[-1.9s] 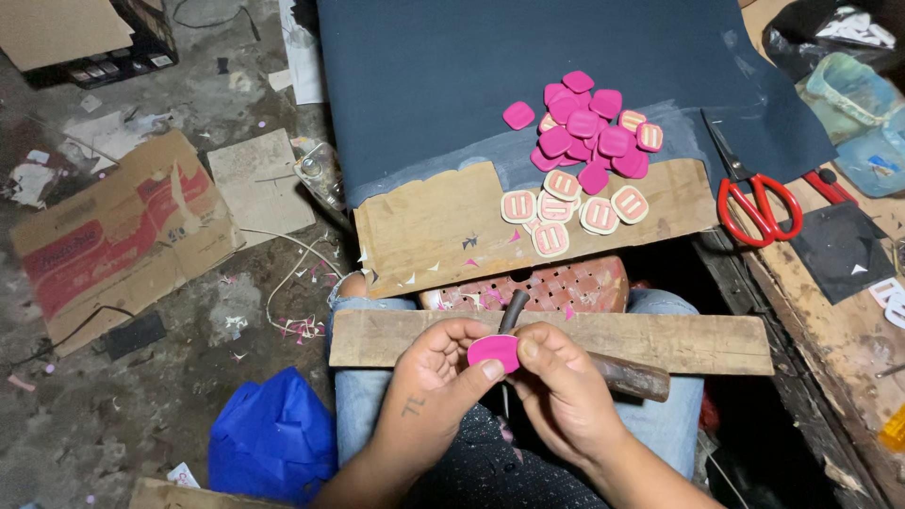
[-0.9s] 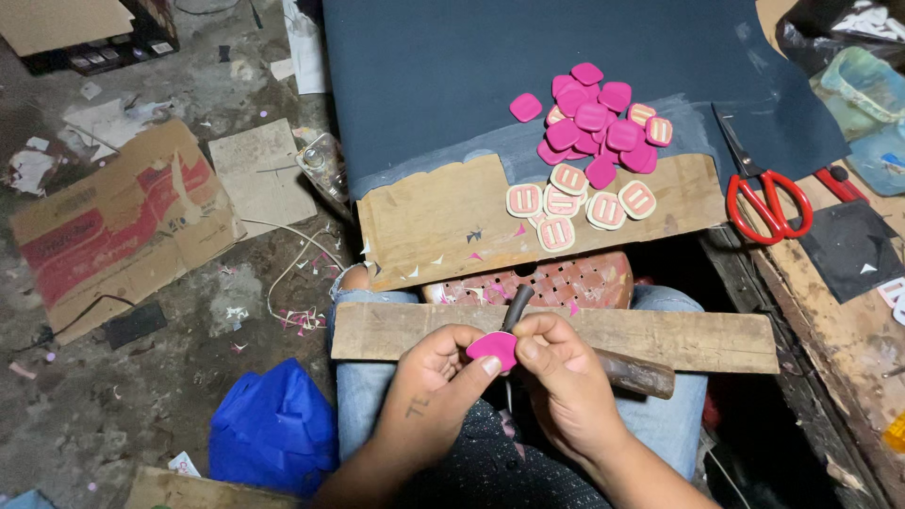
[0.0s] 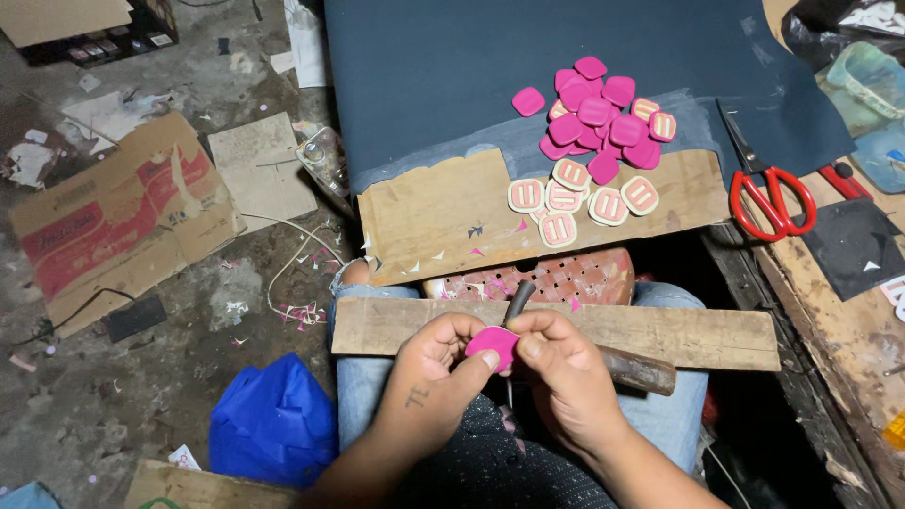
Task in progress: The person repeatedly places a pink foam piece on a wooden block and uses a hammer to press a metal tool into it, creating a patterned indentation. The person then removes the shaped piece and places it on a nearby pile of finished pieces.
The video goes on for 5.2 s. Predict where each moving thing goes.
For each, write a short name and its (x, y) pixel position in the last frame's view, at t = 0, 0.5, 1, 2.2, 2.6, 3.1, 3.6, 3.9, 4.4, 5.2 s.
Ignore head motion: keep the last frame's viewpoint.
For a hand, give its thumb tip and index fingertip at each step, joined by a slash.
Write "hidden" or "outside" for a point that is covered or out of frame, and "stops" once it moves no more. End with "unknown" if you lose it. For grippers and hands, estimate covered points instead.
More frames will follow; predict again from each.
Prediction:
pink foam piece with cream patterned side: (492, 348) (495, 364) (500, 363) (357, 299) (365, 314) (371, 315) (368, 320) stops
wooden-handled hammer: (608, 365) (608, 365) (608, 365) (593, 352) (506, 299) (336, 227) (343, 239) (355, 240) (354, 250) (351, 236)
left hand: (495, 358)/(497, 347) (493, 372)/(500, 357) (500, 371)/(504, 360) (351, 302)/(354, 292) (359, 313)/(359, 302) (364, 312)/(361, 304) (360, 312)/(360, 310) (354, 315)/(358, 313) (359, 320)/(355, 318) (358, 324)/(364, 317)
right hand: (530, 344)/(518, 335) (523, 351)/(519, 355) (532, 352)/(525, 356) (649, 403)/(645, 344) (497, 335)/(498, 305) (367, 281)/(381, 246) (378, 301)/(398, 267) (373, 303)/(381, 264) (384, 307)/(399, 272) (380, 300)/(385, 262)

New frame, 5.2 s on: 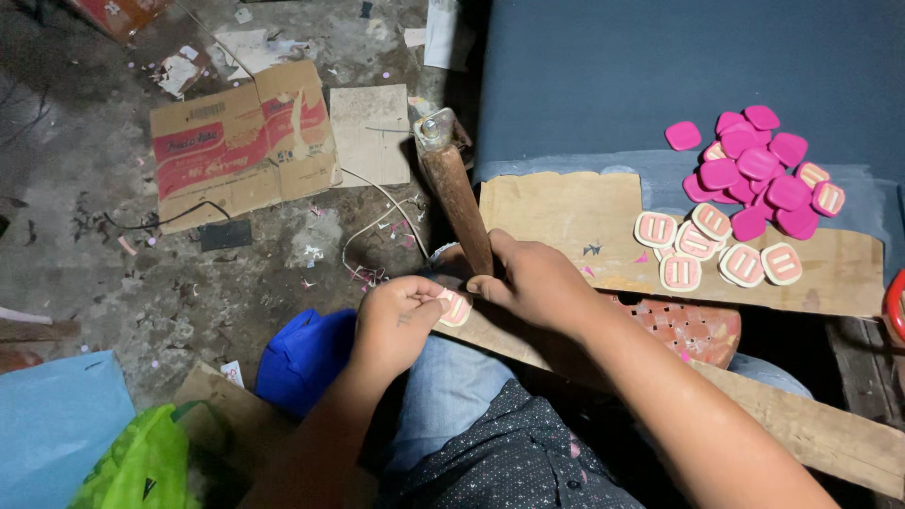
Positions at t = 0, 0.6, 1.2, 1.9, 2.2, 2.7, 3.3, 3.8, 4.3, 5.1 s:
wooden-handled hammer: (467, 219) (472, 222) (469, 223) (471, 233) (473, 235) (484, 238) (464, 243) (471, 230) (468, 220) (462, 232)
right hand: (473, 288)/(487, 253) (474, 293)/(464, 251) (478, 292)/(492, 258) (475, 297)/(493, 265) (475, 301)/(495, 269) (476, 302)/(502, 274) (474, 305)/(498, 277) (472, 297)/(494, 270) (478, 290)/(499, 261) (471, 293)/(492, 268)

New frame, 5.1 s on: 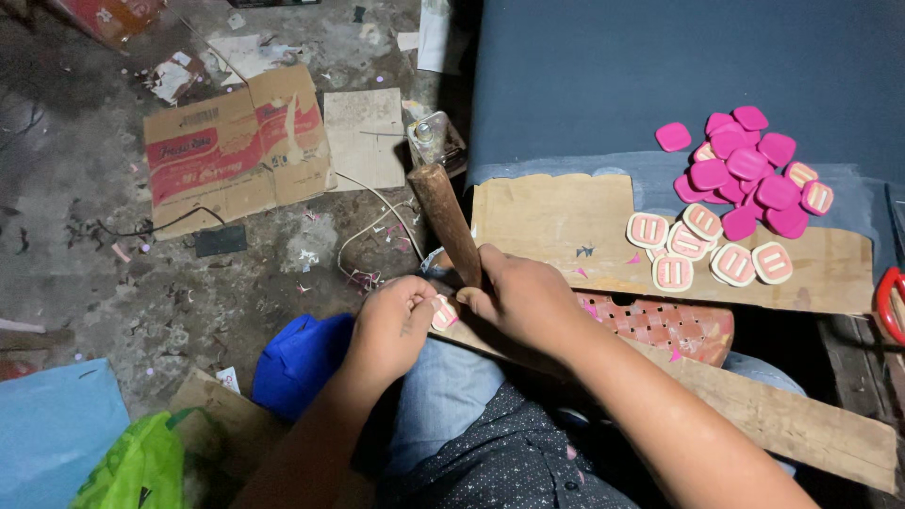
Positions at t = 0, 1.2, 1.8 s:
wooden-handled hammer: (455, 235) (471, 243) (451, 239)

